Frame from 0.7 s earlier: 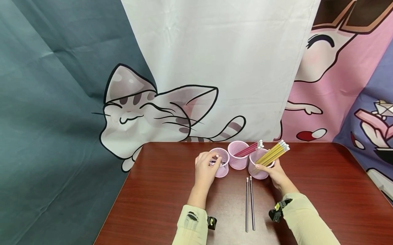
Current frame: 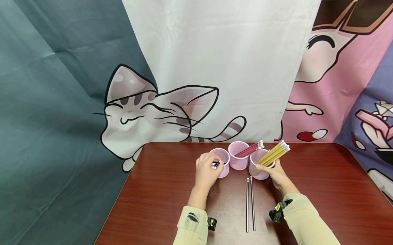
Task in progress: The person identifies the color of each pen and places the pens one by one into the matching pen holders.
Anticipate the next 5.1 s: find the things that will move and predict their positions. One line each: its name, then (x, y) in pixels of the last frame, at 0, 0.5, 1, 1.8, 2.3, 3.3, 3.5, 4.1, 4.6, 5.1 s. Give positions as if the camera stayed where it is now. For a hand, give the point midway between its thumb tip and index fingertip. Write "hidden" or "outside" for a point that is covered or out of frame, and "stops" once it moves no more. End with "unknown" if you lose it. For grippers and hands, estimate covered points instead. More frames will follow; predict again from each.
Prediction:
dark blue pencil: (220, 162) (213, 154) stops
dark blue pencil: (247, 205) (247, 205) (247, 205) (247, 205) (244, 206) (245, 194) (247, 190) (247, 174) (230, 153) (207, 145)
left hand: (221, 163) (219, 167) (236, 172) (247, 197) (244, 198) (247, 184) (250, 180) (245, 167) (224, 147) (202, 144)

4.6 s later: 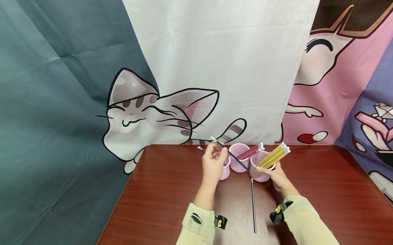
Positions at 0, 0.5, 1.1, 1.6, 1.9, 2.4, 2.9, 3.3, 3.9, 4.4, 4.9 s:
dark blue pencil: (230, 154) (208, 146) (211, 160) stops
dark blue pencil: (254, 206) (254, 206) (254, 206) (254, 206) (254, 206) (254, 206) (254, 206) (254, 206) (252, 205) (249, 203) (246, 195)
left hand: (224, 148) (202, 146) (203, 157) (207, 161) (207, 161) (205, 161) (208, 171) (244, 193) (251, 198) (249, 196) (245, 189)

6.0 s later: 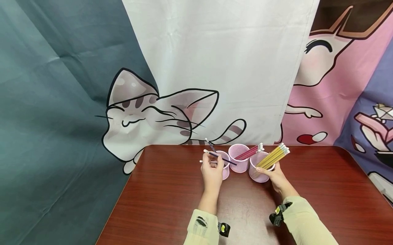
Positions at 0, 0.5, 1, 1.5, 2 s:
dark blue pencil: (220, 158) (213, 165) stops
left hand: (219, 157) (211, 165) (214, 166) (213, 170) (215, 169)

